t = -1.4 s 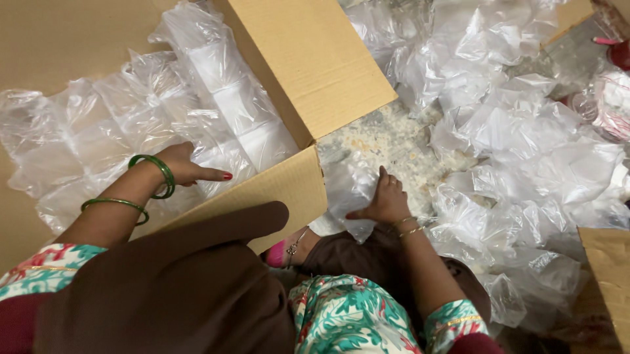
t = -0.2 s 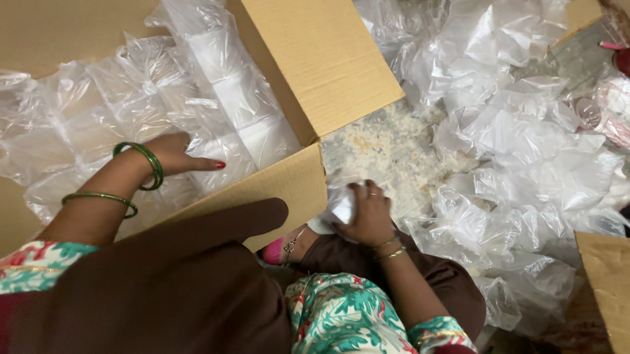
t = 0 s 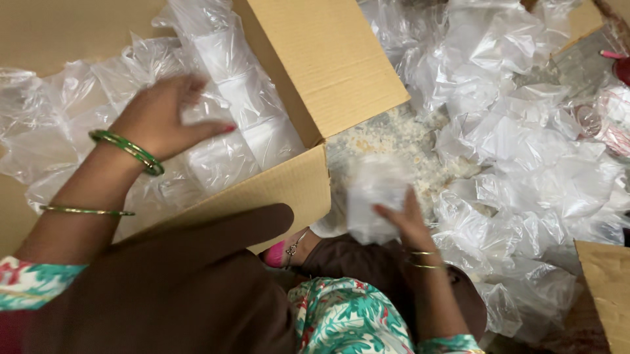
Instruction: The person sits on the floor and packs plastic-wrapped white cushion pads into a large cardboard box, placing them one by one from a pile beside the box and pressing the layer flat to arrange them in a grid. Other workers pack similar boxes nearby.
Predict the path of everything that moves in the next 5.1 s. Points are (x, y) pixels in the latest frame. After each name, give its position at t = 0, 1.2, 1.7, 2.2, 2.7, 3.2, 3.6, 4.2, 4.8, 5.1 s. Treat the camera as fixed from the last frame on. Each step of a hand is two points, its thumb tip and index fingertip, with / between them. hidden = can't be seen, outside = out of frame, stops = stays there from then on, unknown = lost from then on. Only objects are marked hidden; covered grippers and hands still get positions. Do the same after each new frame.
plastic-wrapped white pad: (376, 204) (349, 164) (87, 4) outside (171, 78) (174, 78) (167, 80) (218, 96) (220, 103) (220, 106)
empty clear plastic bag: hidden (341, 259) (407, 145) hidden hidden hidden hidden hidden hidden hidden
left hand: (231, 135)/(206, 90) (357, 154)/(374, 142) outside (130, 40)/(173, 38) (228, 95)/(238, 71) (251, 143)/(239, 77) (249, 145)/(228, 77) (263, 95)/(243, 84) (256, 103)/(237, 125) (247, 96)/(229, 125)
right hand: (376, 209)/(395, 181) (319, 241)/(364, 207) (397, 157)/(395, 135) (249, 117)/(258, 65) (240, 141)/(250, 57) (250, 157)/(254, 58) (245, 168)/(244, 66) (272, 106)/(268, 91) (255, 108)/(276, 77) (253, 97)/(260, 100)

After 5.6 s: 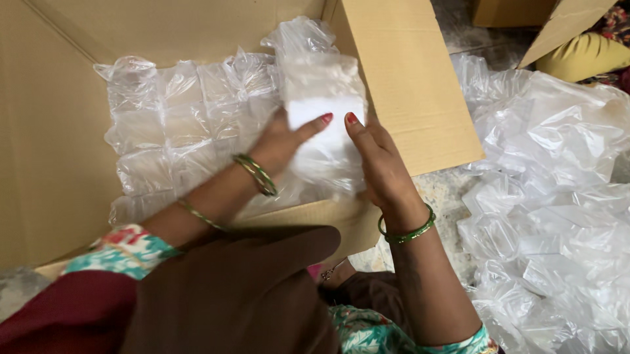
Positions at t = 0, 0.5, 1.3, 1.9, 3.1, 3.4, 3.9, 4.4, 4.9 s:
plastic-wrapped white pad: (325, 128) (278, 136) (289, 140) stops
plastic-wrapped white pad: hidden hidden hidden (445, 299) (495, 235) (418, 171) (258, 91) stops
left hand: (323, 118)/(315, 105) (276, 124)/(251, 136) (274, 122)/(240, 104) (288, 113)/(278, 73) (452, 245)/(469, 164) (389, 173)/(399, 99) (250, 71)/(252, 73) (247, 82)/(229, 97) (252, 82)/(227, 92)
right hand: (352, 122)/(340, 110) (500, 218)/(489, 196) (510, 298)/(540, 300) (438, 318)/(470, 301) (484, 249)/(518, 210) (498, 275)/(512, 214) outside outside outside/(566, 350)

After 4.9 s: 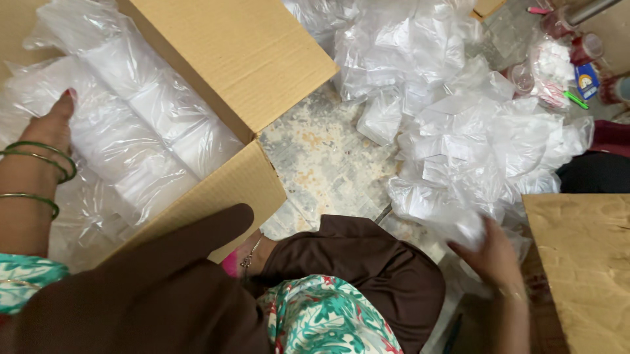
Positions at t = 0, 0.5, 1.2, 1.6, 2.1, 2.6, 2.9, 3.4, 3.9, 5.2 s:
plastic-wrapped white pad: (455, 226) (378, 131) (343, 141) (380, 118) (102, 23) (25, 42) (36, 40) (35, 43) hidden (36, 45)
plastic-wrapped white pad: hidden hidden hidden hidden hidden hidden hidden hidden (427, 203) (352, 184)
left hand: (73, 89)/(57, 111) (89, 91)/(18, 90) (95, 79)/(26, 78) (103, 83)/(39, 70) (118, 40)/(75, 8) (38, 29)/(26, 68) (62, 36)/(39, 75) (56, 22)/(32, 62) (109, 22)/outside (324, 217)/(301, 113)
right hand: (449, 245)/(479, 218) (380, 144)/(393, 105) (339, 165)/(354, 117) (384, 130)/(406, 101) (201, 102)/(224, 12) (243, 142)/(246, 67) (242, 145)/(240, 69) (241, 145)/(244, 87) (432, 193)/(454, 136) (383, 203)/(361, 166)

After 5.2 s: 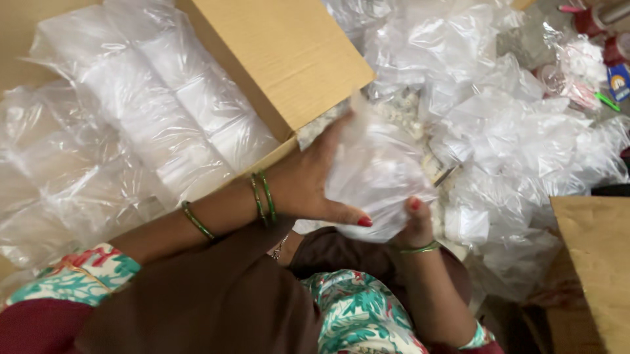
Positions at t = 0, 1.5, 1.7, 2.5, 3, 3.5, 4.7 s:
plastic-wrapped white pad: (377, 182) (129, 217) (130, 215) (151, 213) (145, 212) (135, 212) (135, 212)
plastic-wrapped white pad: hidden (405, 217) (398, 217) (330, 199) (406, 170) (83, 132) (101, 169)
left hand: (358, 212)/(339, 109) (135, 198)/(120, 216) (143, 194)/(121, 228) (151, 200)/(122, 194) (200, 164)/(170, 96) (115, 150)/(76, 89) (110, 166)/(61, 179)
right hand: (414, 201)/(389, 163) (428, 221)/(456, 221) (430, 210)/(437, 224) (327, 228)/(344, 188) (403, 181)/(423, 149) (344, 180)/(382, 141) (474, 109)/(514, 120)

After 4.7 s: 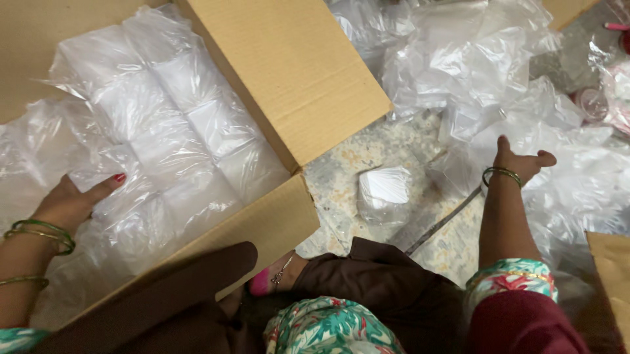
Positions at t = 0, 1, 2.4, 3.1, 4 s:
plastic-wrapped white pad: (384, 194) (369, 189) (105, 127) (96, 130) (77, 142)
left hand: (126, 178)/(82, 187) (134, 168)/(90, 175) (110, 124)/(95, 146) (97, 131)/(73, 161) (77, 150)/(59, 180)
right hand: (501, 133)/(546, 147) (364, 197)/(384, 185) (197, 205)/(223, 177) (366, 160)/(384, 143) (434, 136)/(487, 134)

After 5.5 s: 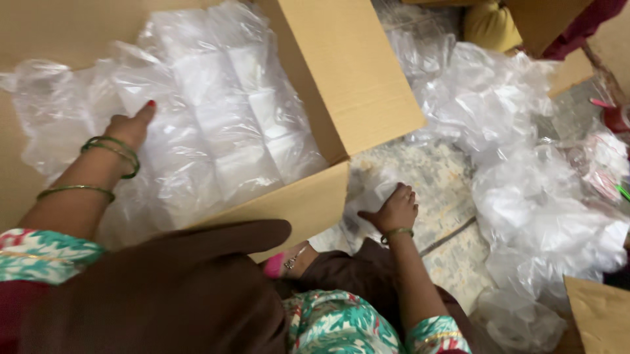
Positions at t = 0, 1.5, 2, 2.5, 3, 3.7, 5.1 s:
plastic-wrapped white pad: (379, 197) (62, 23) (121, 48) stops
plastic-wrapped white pad: hidden hidden hidden hidden hidden (460, 112) (122, 218)
left hand: (157, 100)/(124, 117) (58, 0)/outside (133, 35)/(98, 66) (134, 58)/(98, 84) (143, 96)/(114, 121) (143, 105)/(114, 127) (122, 206)/(113, 221)
right hand: (362, 214)/(399, 188) (235, 189)/(261, 180) (238, 191)/(262, 185) (275, 209)/(281, 189) (422, 128)/(484, 111) (438, 129)/(490, 122) (278, 210)/(279, 175)

